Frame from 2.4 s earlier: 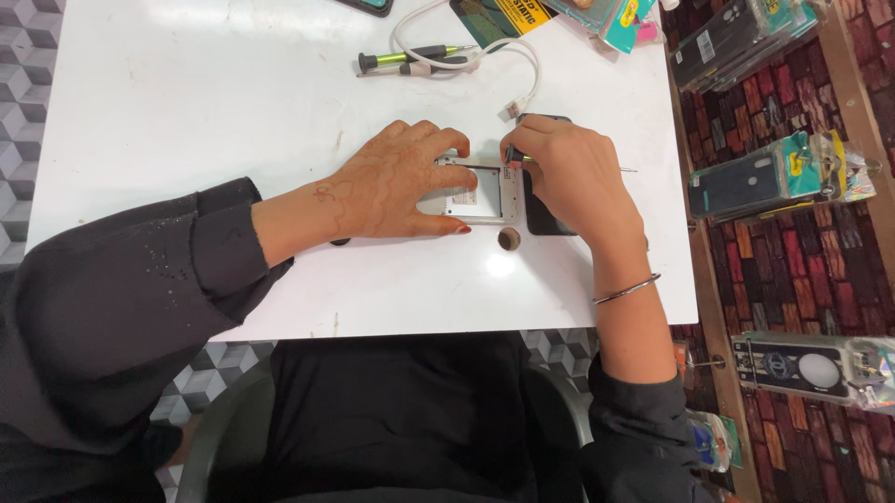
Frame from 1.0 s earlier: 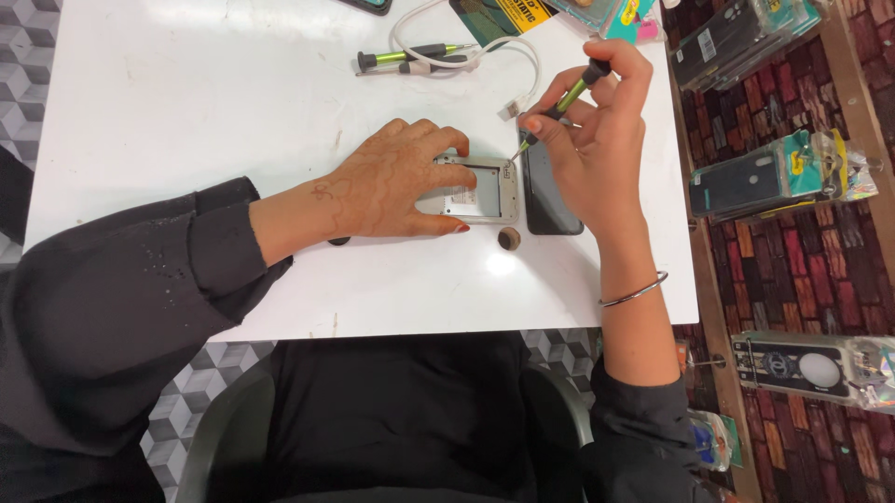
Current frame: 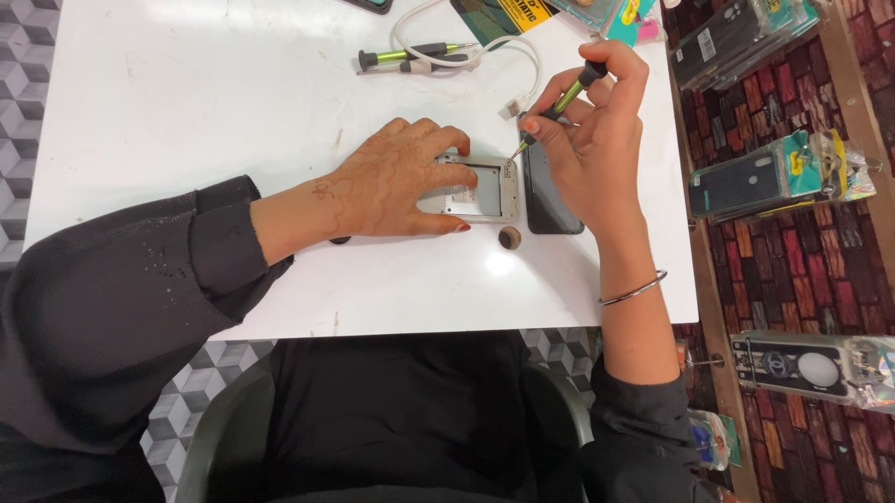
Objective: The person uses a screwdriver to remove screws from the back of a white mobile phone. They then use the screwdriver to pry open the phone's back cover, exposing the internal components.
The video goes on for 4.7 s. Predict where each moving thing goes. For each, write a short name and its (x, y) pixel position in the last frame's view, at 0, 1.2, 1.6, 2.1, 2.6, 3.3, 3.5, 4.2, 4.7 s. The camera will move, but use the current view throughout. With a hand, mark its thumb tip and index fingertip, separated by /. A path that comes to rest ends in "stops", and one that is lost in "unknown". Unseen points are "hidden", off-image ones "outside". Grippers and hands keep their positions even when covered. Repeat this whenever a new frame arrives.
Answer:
green and black precision screwdriver: (558, 108) (541, 107) (548, 105) (546, 104) (545, 113) (548, 114) (540, 113) (544, 117) (543, 108)
right hand: (529, 113)/(586, 61) (532, 112)/(576, 56) (550, 117)/(591, 58) (530, 114)/(583, 60) (545, 112)/(577, 83) (521, 117)/(587, 77) (539, 105)/(574, 79) (516, 131)/(578, 73) (519, 117)/(576, 60)

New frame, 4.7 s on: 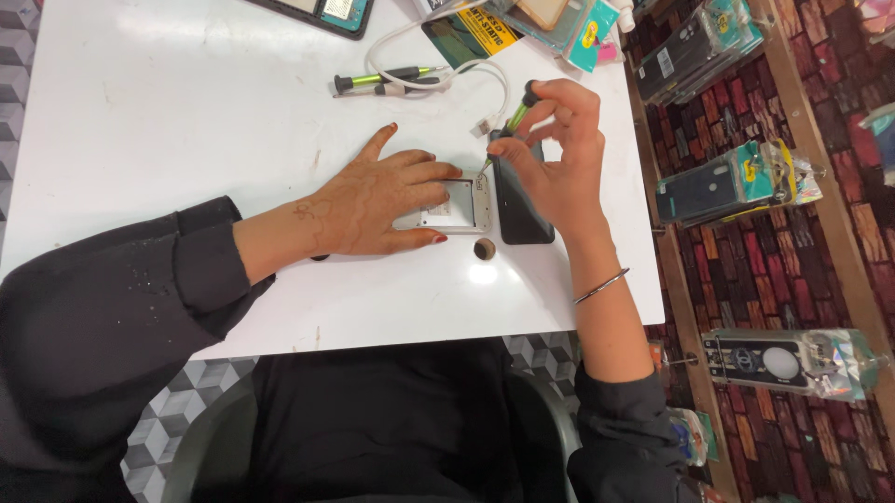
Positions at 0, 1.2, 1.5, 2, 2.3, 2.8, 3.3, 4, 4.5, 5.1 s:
green and black precision screwdriver: (512, 126) (527, 136) (515, 125) (520, 139) (508, 137) (512, 134) (510, 126) (545, 116) (537, 148) (511, 150)
right hand: (491, 135)/(539, 83) (500, 131)/(565, 109) (515, 119)/(549, 94) (513, 126)/(563, 103) (514, 150)/(540, 115) (521, 151)/(543, 108) (491, 144)/(538, 89) (532, 142)/(546, 100) (529, 157)/(533, 151) (502, 160)/(503, 154)

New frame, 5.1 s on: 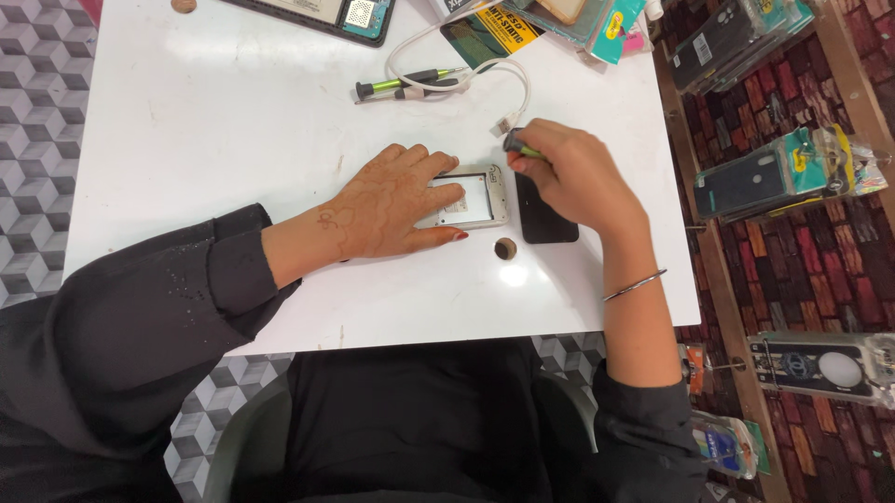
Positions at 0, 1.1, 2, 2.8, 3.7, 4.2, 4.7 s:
green and black precision screwdriver: (529, 151) (516, 166) (518, 160) (512, 165) (517, 162) (521, 161) (552, 115)
right hand: (519, 162)/(521, 156) (503, 182)/(505, 168) (501, 180)/(510, 168) (502, 180)/(503, 171) (503, 183)/(517, 172) (509, 171)/(512, 166) (534, 125)/(561, 64)

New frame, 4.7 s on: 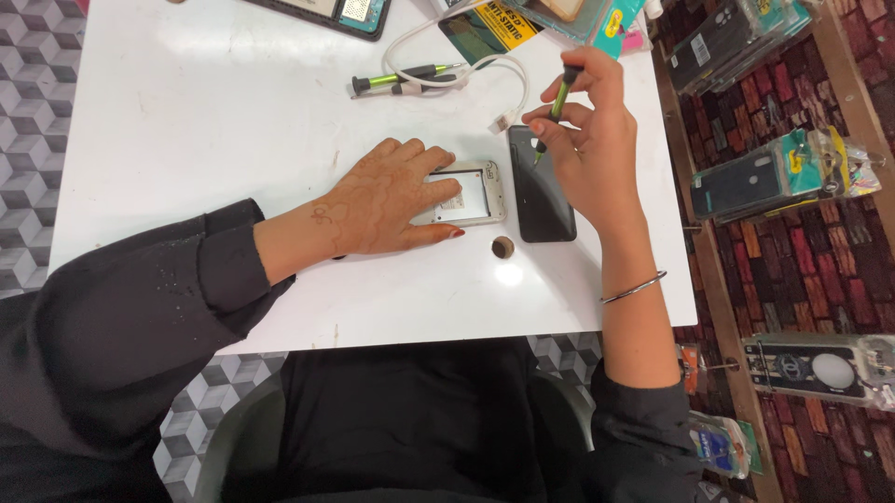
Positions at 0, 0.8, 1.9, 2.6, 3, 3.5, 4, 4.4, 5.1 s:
green and black precision screwdriver: (555, 112) (561, 107) (562, 99) (533, 117) (533, 116) (530, 118) (531, 118) (530, 118) (524, 124)
right hand: (537, 122)/(565, 60) (545, 98)/(592, 66) (538, 112)/(617, 50) (507, 124)/(559, 64) (509, 125)/(560, 63) (506, 127)/(556, 65) (507, 124)/(558, 64) (506, 127)/(556, 63) (509, 139)/(551, 77)

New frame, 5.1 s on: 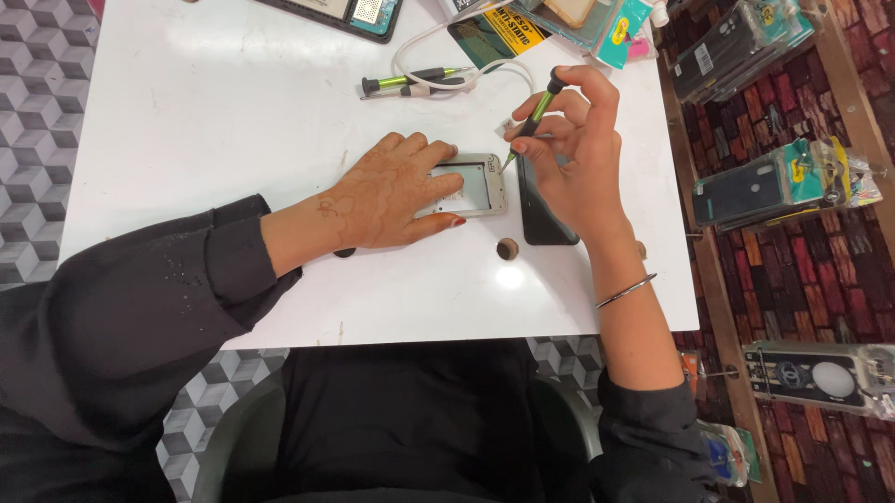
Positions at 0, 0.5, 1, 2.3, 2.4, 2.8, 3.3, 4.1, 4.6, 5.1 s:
right hand: (518, 137)/(561, 75) (511, 142)/(560, 82) (521, 132)/(569, 85) (522, 129)/(563, 88) (517, 121)/(567, 76) (515, 126)/(573, 84) (526, 117)/(575, 79) (537, 129)/(580, 88) (533, 127)/(577, 83) (522, 119)/(575, 72)

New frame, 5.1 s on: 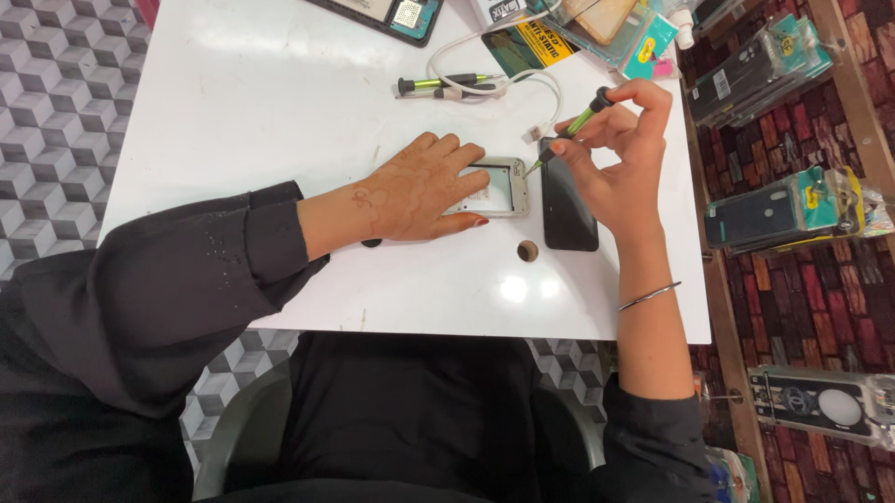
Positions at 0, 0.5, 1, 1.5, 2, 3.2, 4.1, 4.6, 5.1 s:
green and black precision screwdriver: (569, 131) (571, 134) (599, 117) (576, 186) (564, 183) (617, 137) (576, 166) (550, 184) (544, 197)
left hand: (478, 226)/(477, 189) (477, 227)/(473, 192) (472, 215)/(476, 181) (473, 213)/(474, 177) (472, 215)/(474, 179) (470, 221)/(472, 192) (473, 223)/(477, 194) (475, 226)/(488, 167) (472, 224)/(482, 169)
right hand: (554, 133)/(611, 90) (547, 139)/(614, 97) (585, 119)/(605, 77) (555, 220)/(563, 202) (556, 200)/(557, 196) (585, 154)/(602, 137) (545, 193)/(562, 174) (531, 206)/(534, 190) (527, 212)/(532, 191)

